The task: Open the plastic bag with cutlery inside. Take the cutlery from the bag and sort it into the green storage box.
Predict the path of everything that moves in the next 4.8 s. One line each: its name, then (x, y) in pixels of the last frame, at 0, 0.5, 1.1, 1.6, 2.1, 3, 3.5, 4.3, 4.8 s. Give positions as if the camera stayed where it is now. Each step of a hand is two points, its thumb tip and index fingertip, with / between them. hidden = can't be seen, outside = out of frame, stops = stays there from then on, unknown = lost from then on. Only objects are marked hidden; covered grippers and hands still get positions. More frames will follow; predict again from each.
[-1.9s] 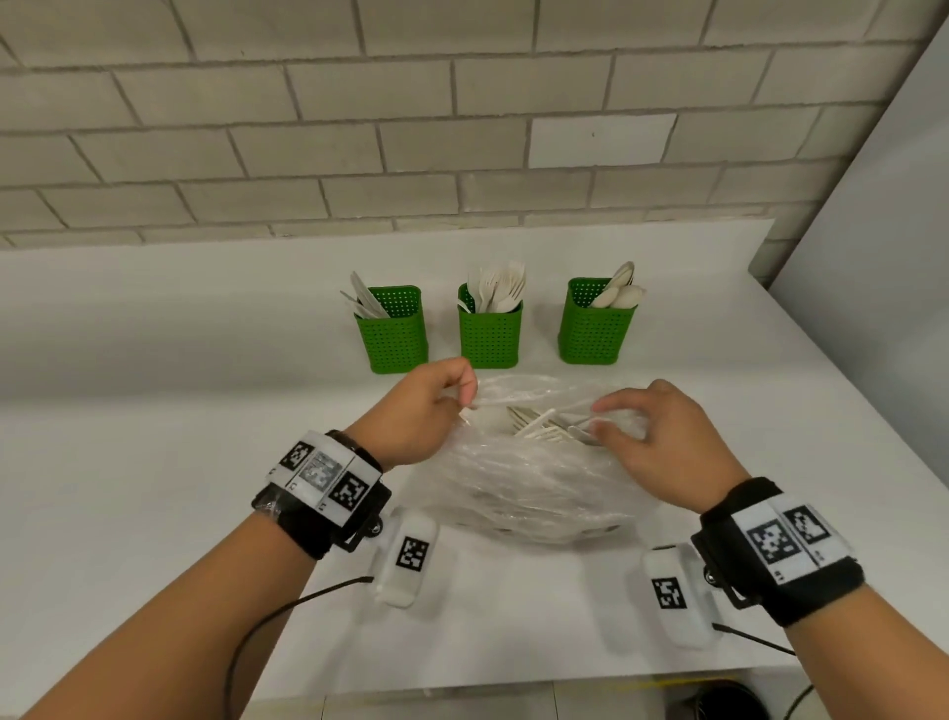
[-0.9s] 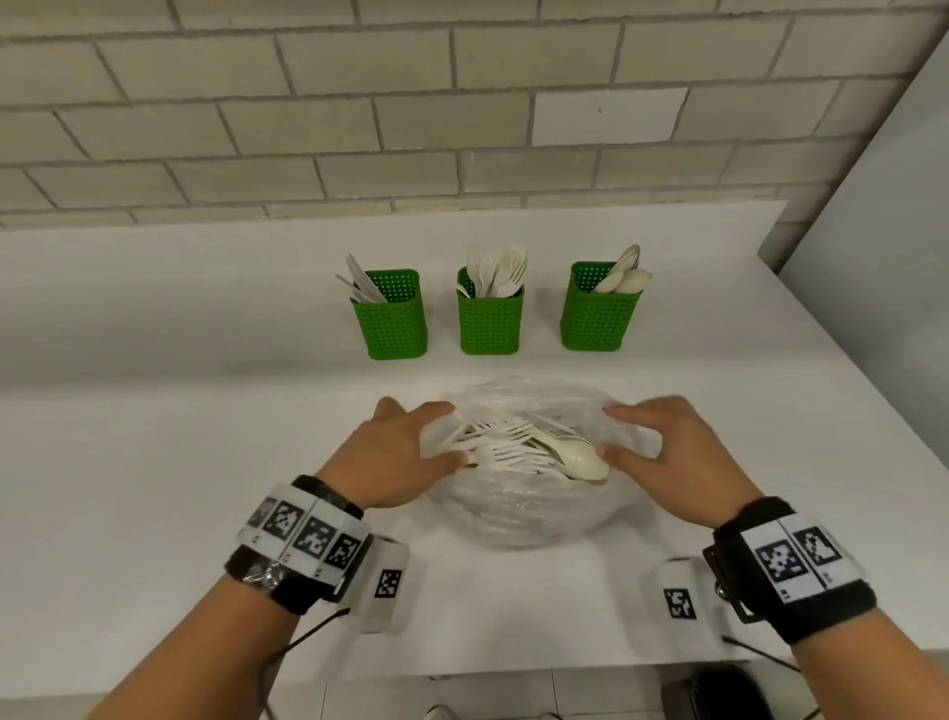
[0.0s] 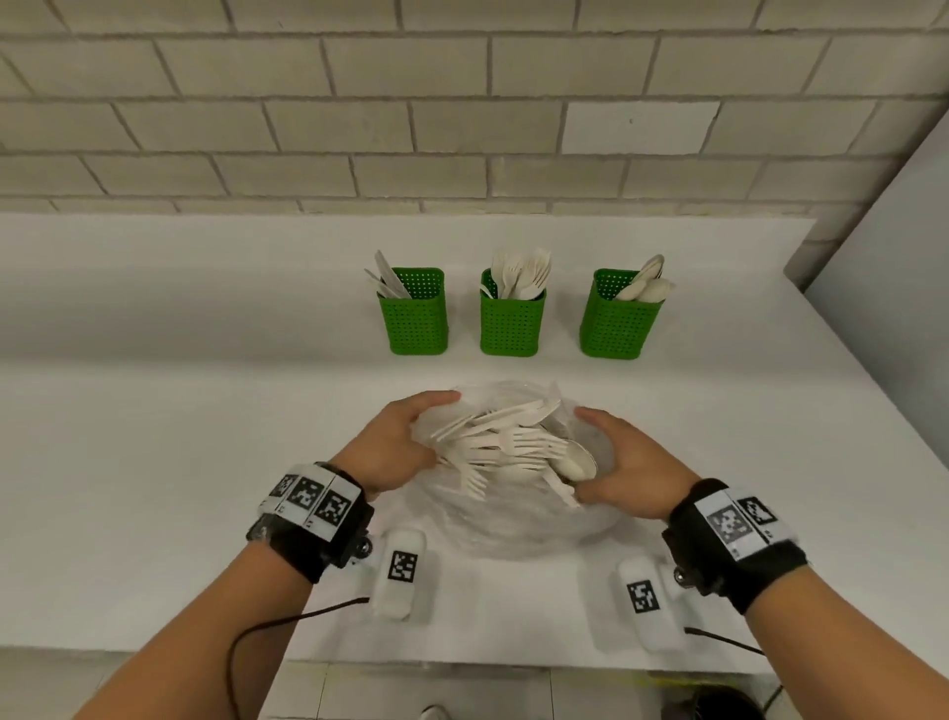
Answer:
clear plastic bag of cutlery: (513, 469) (335, 442) (269, 404) (268, 407) (274, 403) (276, 402) (270, 397) stops
bundle of mixed white plastic cutlery: hidden hidden hidden hidden (272, 393) (244, 403) (256, 310) (251, 345) (251, 353)
left hand: (437, 460)/(459, 398) (305, 419)/(269, 383) (219, 371)/(228, 344) (207, 366)/(200, 336) (206, 416)/(215, 352) (216, 389)/(234, 328) (274, 367)/(239, 289) (294, 344)/(280, 346) (291, 365)/(282, 357)
right hand: (571, 495)/(575, 410) (364, 404)/(380, 382) (315, 352)/(275, 309) (291, 415)/(263, 397) (287, 396)/(263, 387) (249, 416)/(251, 402) (218, 302)/(219, 285) (326, 395)/(318, 356) (315, 407)/(310, 383)

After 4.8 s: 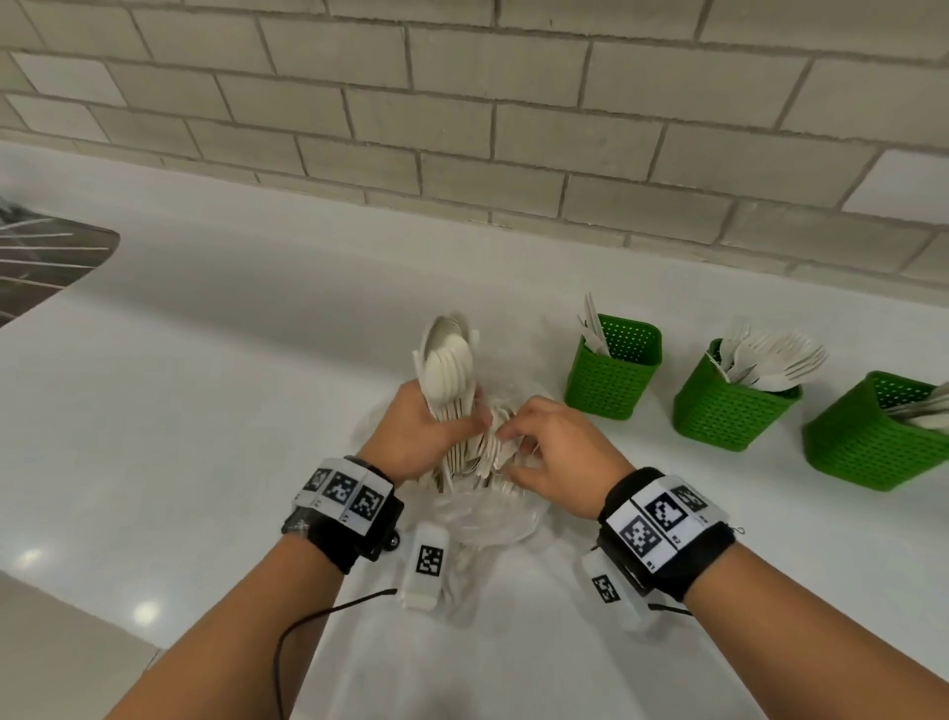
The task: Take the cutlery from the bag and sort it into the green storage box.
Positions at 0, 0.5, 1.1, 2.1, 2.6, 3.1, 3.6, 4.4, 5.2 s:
bundle of mixed white plastic cutlery: (449, 393) (586, 344) (730, 487) (735, 484) (709, 466) (699, 463) (690, 452) (698, 484) (705, 463)
white plastic knife: hidden hidden (698, 475) (706, 461) (679, 443) (665, 439) (653, 431) (669, 457) (679, 438)
left hand: (487, 417)/(480, 406) (647, 378)/(645, 369) (777, 514)/(780, 500) (782, 503)/(790, 508) (763, 473)/(759, 481) (746, 465)/(755, 461) (734, 463)/(754, 457) (748, 497)/(753, 487) (765, 476)/(762, 472)
right hand: (500, 468)/(494, 434) (597, 458)/(624, 384) (780, 515)/(777, 481) (793, 498)/(778, 457) (802, 440)/(811, 493) (774, 424)/(768, 467) (784, 414)/(761, 445) (833, 416)/(794, 436) (768, 442)/(773, 467)

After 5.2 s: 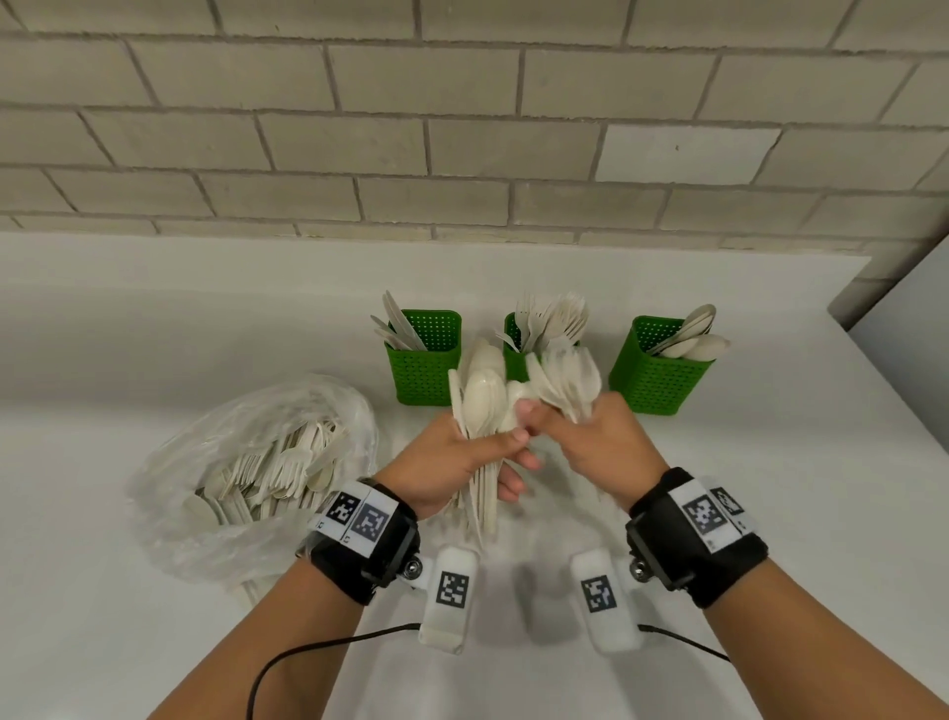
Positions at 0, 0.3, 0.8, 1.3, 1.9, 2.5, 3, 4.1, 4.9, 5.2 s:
bundle of mixed white plastic cutlery: (483, 434) (477, 430) (524, 410) (544, 416) (608, 397) (541, 443) (562, 407) (544, 433) (563, 377) (563, 380)
white plastic knife: (458, 416) (451, 412) (479, 415) (482, 412) (478, 423) (447, 439) (488, 419) (511, 405) (416, 268) (420, 294)
left hand: (526, 433)/(536, 429) (515, 426)/(525, 422) (522, 447)/(525, 458) (520, 415)/(532, 461) (502, 428)/(515, 435) (513, 401)/(528, 387) (565, 460)/(538, 393) (525, 453)/(536, 409) (425, 286)/(410, 252) (424, 296)/(414, 295)
right hand: (526, 402)/(533, 423) (543, 378)/(552, 390) (490, 433)/(501, 416) (503, 413)/(510, 418) (558, 380)/(574, 376) (492, 466)/(495, 441) (504, 445)/(520, 417) (508, 459)/(499, 444) (516, 406)/(519, 401) (518, 402)/(522, 393)

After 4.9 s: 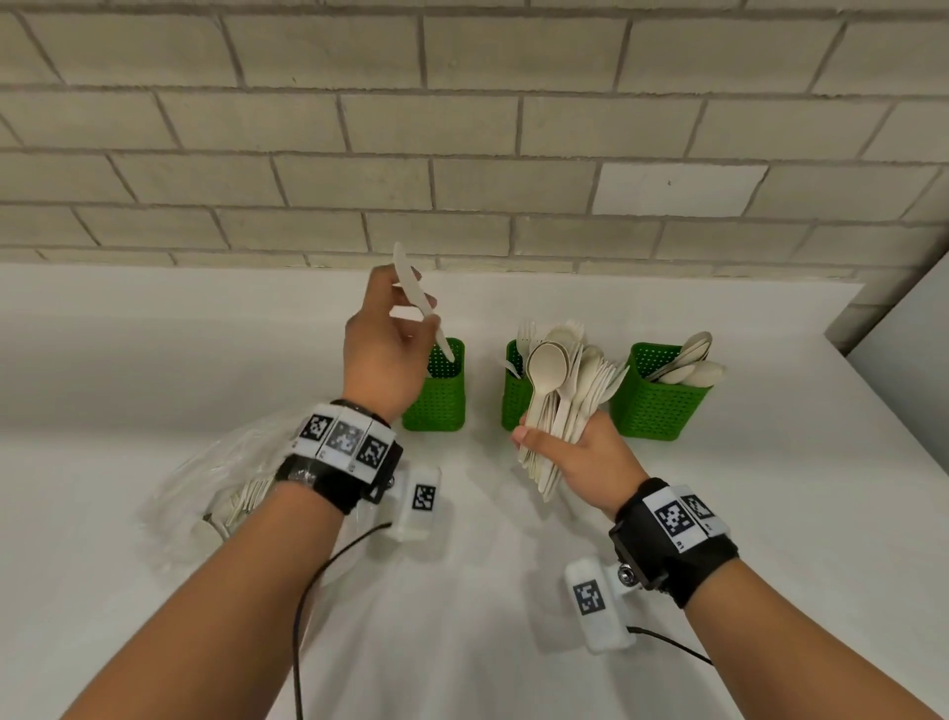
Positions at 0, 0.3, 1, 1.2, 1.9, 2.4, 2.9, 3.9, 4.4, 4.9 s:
bundle of mixed white plastic cutlery: (564, 404) (564, 406) (517, 453) (507, 457) (485, 450) (497, 449) (495, 453) (485, 446) (492, 449) (480, 449)
white plastic knife: (421, 300) (425, 323) (409, 351) hidden hidden hidden hidden hidden hidden hidden
small bunch of white plastic forks: hidden hidden hidden hidden (610, 413) (571, 424) (573, 419) (560, 458) (583, 435) (582, 427)
left hand: (430, 316)/(416, 284) (428, 325)/(419, 324) (553, 444)/(552, 431) (540, 439)/(547, 434) (527, 447)/(532, 441) (532, 443)/(537, 422) (522, 431)/(542, 430) (520, 438)/(527, 422) (532, 437)/(536, 431) (518, 435)/(528, 424)
right hand: (518, 432)/(521, 427) (520, 428)/(523, 420) (505, 491)/(481, 446) (500, 492)/(509, 489) (634, 355)/(620, 355) (525, 419)/(540, 432) (536, 398)/(533, 411) (547, 403)/(540, 402) (554, 380)/(551, 401) (534, 402)/(533, 409)

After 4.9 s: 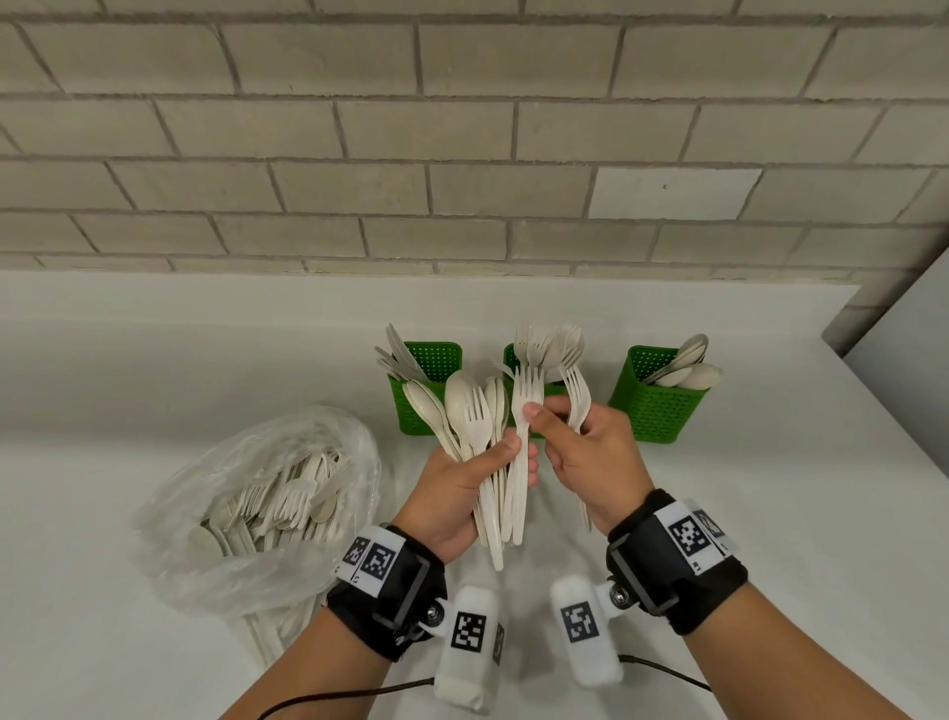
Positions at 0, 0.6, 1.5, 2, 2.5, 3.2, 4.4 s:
bundle of mixed white plastic cutlery: (477, 453) (458, 438) (479, 436) (455, 430) (503, 434) (481, 431) (465, 398)
small bunch of white plastic forks: (578, 430) (585, 422) (561, 413) (573, 421) (552, 450) (522, 458) (533, 344)
left hand: (515, 439)/(525, 428) (498, 438)/(492, 429) (526, 451)/(519, 433) (500, 426)/(498, 418) (552, 451)/(544, 451) (535, 441)/(526, 431) (514, 396)/(499, 397)
right hand: (531, 405)/(529, 413) (576, 392)/(565, 396) (515, 380)/(503, 413) (524, 404)/(544, 429) (536, 473)/(530, 483) (498, 481)/(507, 485) (488, 383)/(501, 396)

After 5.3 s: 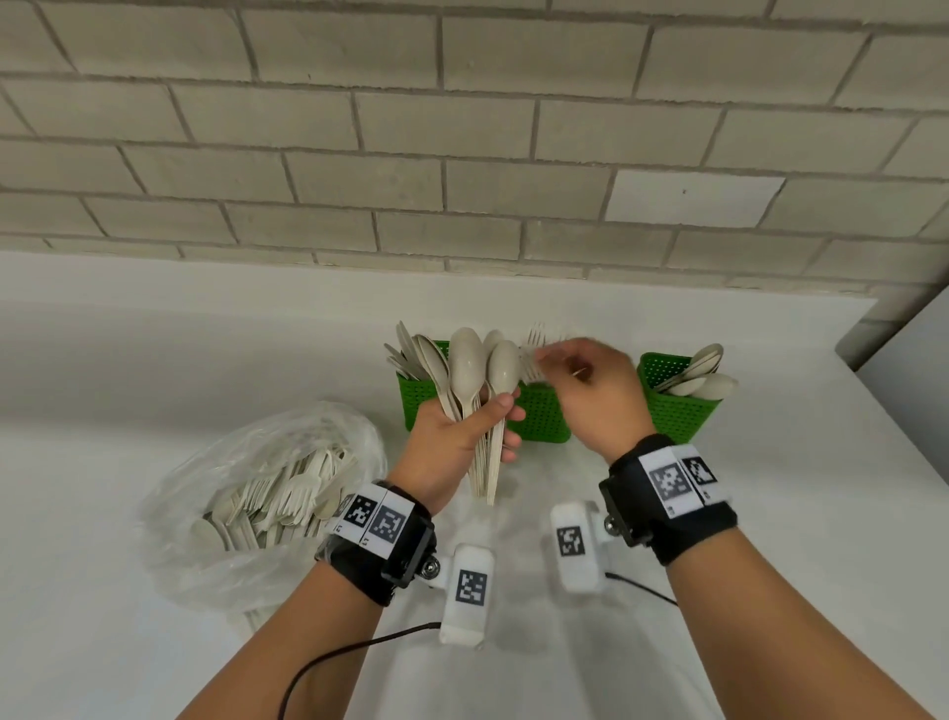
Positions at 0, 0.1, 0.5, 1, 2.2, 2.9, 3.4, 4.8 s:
bundle of mixed white plastic cutlery: (474, 404) (477, 405) (475, 411) (472, 408) (474, 417) (490, 433) (527, 421) (522, 416)
small bunch of white plastic spoons: (500, 408) (508, 410) (519, 420) (521, 418) (540, 411) (549, 413) (729, 340) (704, 374)
left hand: (505, 398)/(515, 395) (513, 405)/(515, 402) (513, 412)/(516, 403) (513, 416)/(512, 404) (516, 414)/(522, 423) (533, 428)/(550, 412) (565, 415)/(581, 433) (562, 415)/(562, 443)
right hand: (541, 353)/(539, 355) (501, 387)/(512, 396) (524, 389)/(519, 406) (531, 391)/(528, 404) (544, 375)/(536, 396) (558, 377)/(548, 358) (765, 294)/(739, 287) (557, 398)/(556, 419)

